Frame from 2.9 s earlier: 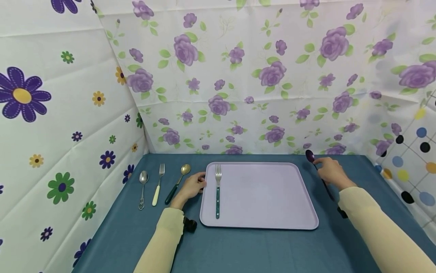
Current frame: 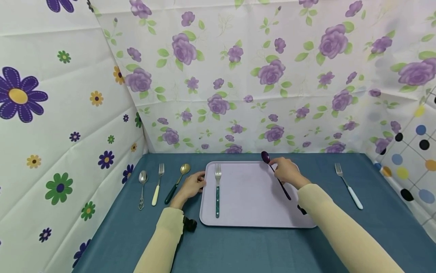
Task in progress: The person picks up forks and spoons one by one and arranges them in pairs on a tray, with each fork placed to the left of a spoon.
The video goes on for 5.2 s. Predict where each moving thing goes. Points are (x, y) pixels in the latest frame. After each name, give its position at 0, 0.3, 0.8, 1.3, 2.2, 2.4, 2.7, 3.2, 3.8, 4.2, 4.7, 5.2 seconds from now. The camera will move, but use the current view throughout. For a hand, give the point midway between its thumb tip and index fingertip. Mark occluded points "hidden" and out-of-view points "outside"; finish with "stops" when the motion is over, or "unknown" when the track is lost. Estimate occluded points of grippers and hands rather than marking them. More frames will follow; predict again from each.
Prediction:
dark purple spoon: (277, 177) (276, 178) (268, 178) (259, 181) (247, 184) (245, 185) (242, 187) (238, 190) (233, 191) (229, 191) stops
right hand: (271, 168) (269, 168) (261, 169) (253, 172) (242, 175) (240, 176) (237, 177) (234, 180) (229, 181) (227, 181) (225, 186) (225, 186)

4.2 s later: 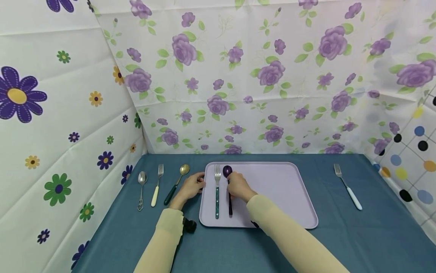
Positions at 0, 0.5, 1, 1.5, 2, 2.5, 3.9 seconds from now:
right hand: (227, 182) (225, 187) (224, 187) (224, 187) (226, 180) (240, 170) (300, 164)

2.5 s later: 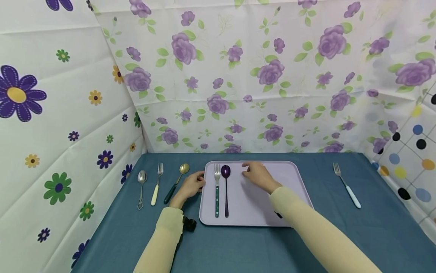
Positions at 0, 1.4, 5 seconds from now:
right hand: (239, 169) (300, 163) unknown

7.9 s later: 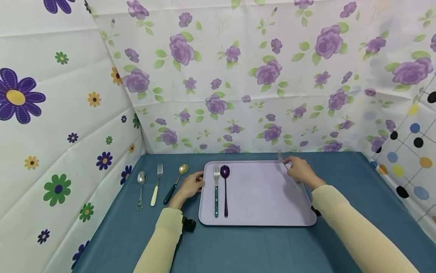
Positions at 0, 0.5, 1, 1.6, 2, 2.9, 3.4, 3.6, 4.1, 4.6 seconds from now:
fork with light blue handle: (289, 171) (282, 174) (272, 176) (266, 178) (262, 179) (256, 182) (252, 186) (250, 186) (245, 189) (243, 191)
right hand: (283, 166) (275, 168) (267, 170) (260, 173) (257, 174) (252, 176) (247, 180) (246, 181) (241, 186) (241, 185)

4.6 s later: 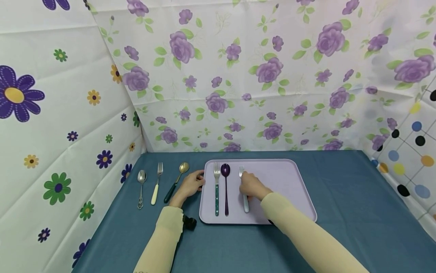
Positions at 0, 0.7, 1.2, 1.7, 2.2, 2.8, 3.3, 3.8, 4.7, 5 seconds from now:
right hand: (241, 184) (239, 185) (239, 185) (241, 186) (240, 186) (243, 181) (249, 176) (265, 171) (289, 167) (294, 169)

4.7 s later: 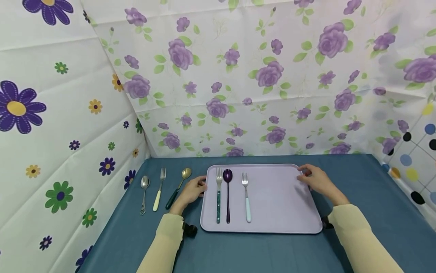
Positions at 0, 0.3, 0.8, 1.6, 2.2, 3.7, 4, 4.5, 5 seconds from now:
left hand: (204, 180) (205, 180) (205, 180) (205, 180) (205, 180) (203, 178) (201, 176) (193, 173) (185, 173)
right hand: (293, 172) (298, 174) (301, 177) (299, 180) stops

